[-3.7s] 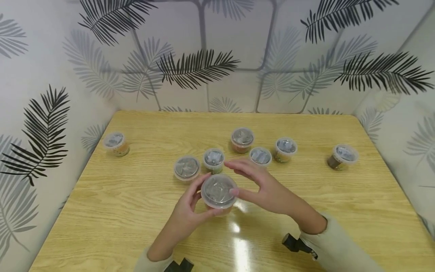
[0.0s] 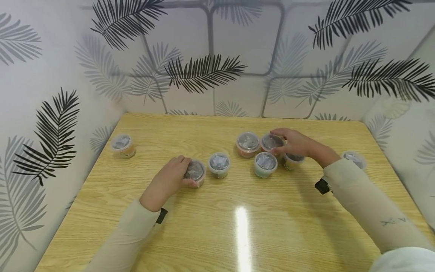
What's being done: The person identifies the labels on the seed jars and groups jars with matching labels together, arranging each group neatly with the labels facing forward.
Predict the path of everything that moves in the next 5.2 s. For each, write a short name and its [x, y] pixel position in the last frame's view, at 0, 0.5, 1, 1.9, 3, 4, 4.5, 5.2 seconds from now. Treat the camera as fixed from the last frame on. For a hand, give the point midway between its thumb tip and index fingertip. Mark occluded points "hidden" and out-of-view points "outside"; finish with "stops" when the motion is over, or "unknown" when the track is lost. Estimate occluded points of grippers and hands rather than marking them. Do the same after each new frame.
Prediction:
seed jar with orange label: [194, 173] [195, 174] [195, 173] [193, 174] [201, 195] [225, 195] [228, 194] [229, 194]
left hand: [198, 171] [198, 171] [198, 171] [197, 170] [206, 186] [219, 192] [220, 191] [222, 190]
right hand: [267, 140] [266, 142] [266, 142] [267, 137] [235, 183] [237, 185] [239, 184] [241, 185]

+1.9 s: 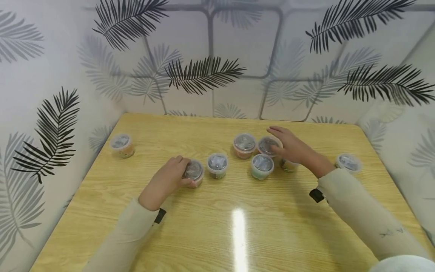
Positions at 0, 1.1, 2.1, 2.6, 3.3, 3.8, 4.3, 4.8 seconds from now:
seed jar with orange label: [192, 173] [199, 193] [221, 193] [224, 193] stops
left hand: [196, 170] [205, 186] [217, 191] [218, 190] [220, 189] [222, 194] [222, 194] [221, 190]
right hand: [265, 138] [233, 183] [235, 184] [237, 184] stops

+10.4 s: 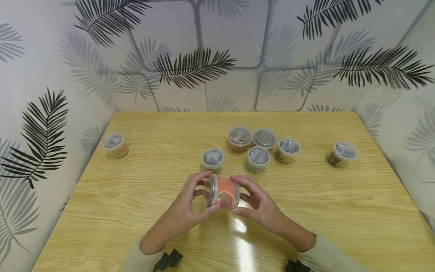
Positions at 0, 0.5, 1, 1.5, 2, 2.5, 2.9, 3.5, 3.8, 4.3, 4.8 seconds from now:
seed jar with orange label: [223, 192] [200, 177] [181, 144] [197, 130] [214, 135] [217, 138] stops
seed jar with teal label: [258, 159] [258, 159] [258, 159] [257, 159] [257, 165] [256, 174] [256, 174] [256, 175] [256, 174] [258, 174] [248, 171]
left hand: [215, 185] [202, 173] [190, 144] [204, 129] [219, 134] [221, 137] [221, 137] [222, 137] [222, 138] [216, 131] [226, 162]
right hand: [233, 189] [242, 171] [253, 152] [252, 153] [251, 158] [252, 167] [252, 168] [252, 168] [251, 168] [254, 166] [254, 161]

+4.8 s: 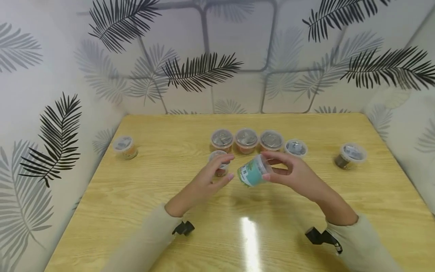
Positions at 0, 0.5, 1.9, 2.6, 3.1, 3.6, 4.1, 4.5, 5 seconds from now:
seed jar with teal label: [254, 172] [244, 184] [245, 189] [246, 189] [259, 185] [277, 181] [304, 177] [328, 182] [371, 177]
left hand: [233, 163] [235, 182] [239, 185] [241, 187] [231, 171] [223, 158] [227, 157] stops
right hand: [260, 162] [255, 173] [256, 175] [255, 176] [266, 175] [283, 171] [306, 168] [326, 171] [361, 167]

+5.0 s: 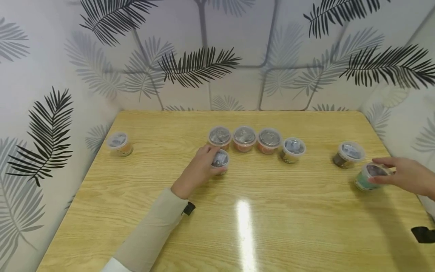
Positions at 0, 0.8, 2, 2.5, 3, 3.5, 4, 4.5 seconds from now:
seed jar with teal label: [370, 177] [365, 148] stops
seed jar with teal label: [220, 161] [219, 163] [220, 163] [224, 171] [228, 180] [234, 190] [238, 193] [235, 188]
left hand: [225, 156] [226, 159] [225, 160] [228, 165] [232, 174] [237, 185] [240, 183] [236, 177]
right hand: [359, 166] [350, 142] [348, 128] [290, 146] [248, 175] [238, 183] [241, 182] [238, 177]

